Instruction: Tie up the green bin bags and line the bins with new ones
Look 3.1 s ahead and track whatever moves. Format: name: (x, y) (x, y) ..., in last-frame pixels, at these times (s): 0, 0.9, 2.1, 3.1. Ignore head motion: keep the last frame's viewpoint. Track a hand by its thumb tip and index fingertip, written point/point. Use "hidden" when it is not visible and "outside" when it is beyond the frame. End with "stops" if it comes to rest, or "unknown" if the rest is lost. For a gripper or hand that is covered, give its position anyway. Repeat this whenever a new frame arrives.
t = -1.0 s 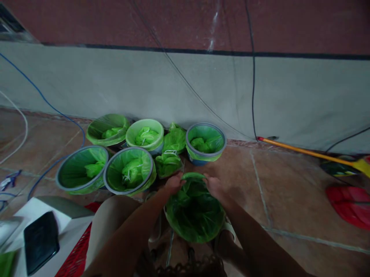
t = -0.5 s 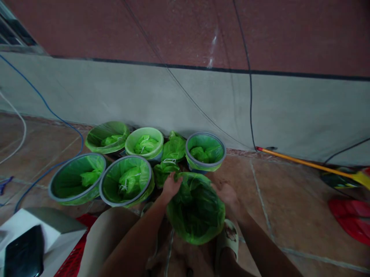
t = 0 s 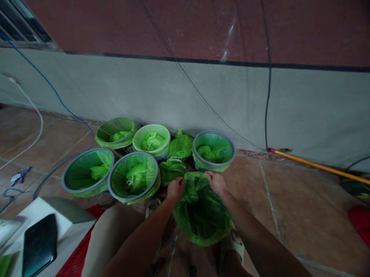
grey plastic bin rim ring: (214, 148) hidden (204, 197) (203, 206)
left hand: (184, 182)/(184, 181) (186, 191)/(178, 184) (181, 173)/(184, 175) (180, 188)/(178, 188)

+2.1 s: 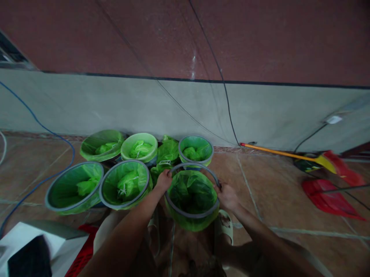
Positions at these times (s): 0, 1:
grey plastic bin rim ring: (193, 190) (193, 198)
left hand: (171, 173)/(173, 174) (171, 186)/(170, 187)
right hand: (215, 185)/(215, 182) (214, 191)/(215, 191)

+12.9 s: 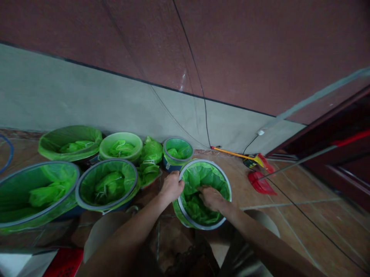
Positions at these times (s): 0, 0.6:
right hand: (201, 198)/(196, 196) (188, 202)/(183, 200)

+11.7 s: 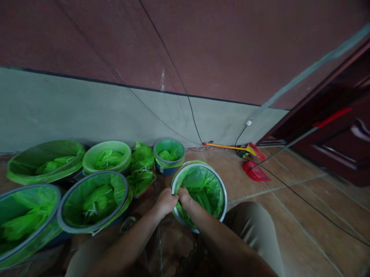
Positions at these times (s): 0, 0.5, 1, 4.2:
dark round waste bin: (198, 197) (201, 203) (199, 197) (171, 194)
green bin bag: (199, 195) (202, 203) (200, 196) (170, 192)
grey plastic bin rim ring: (199, 197) (202, 203) (200, 198) (169, 192)
left hand: (175, 198)/(180, 197) (177, 200)/(182, 200) (177, 198)/(180, 197) (149, 185)/(149, 187)

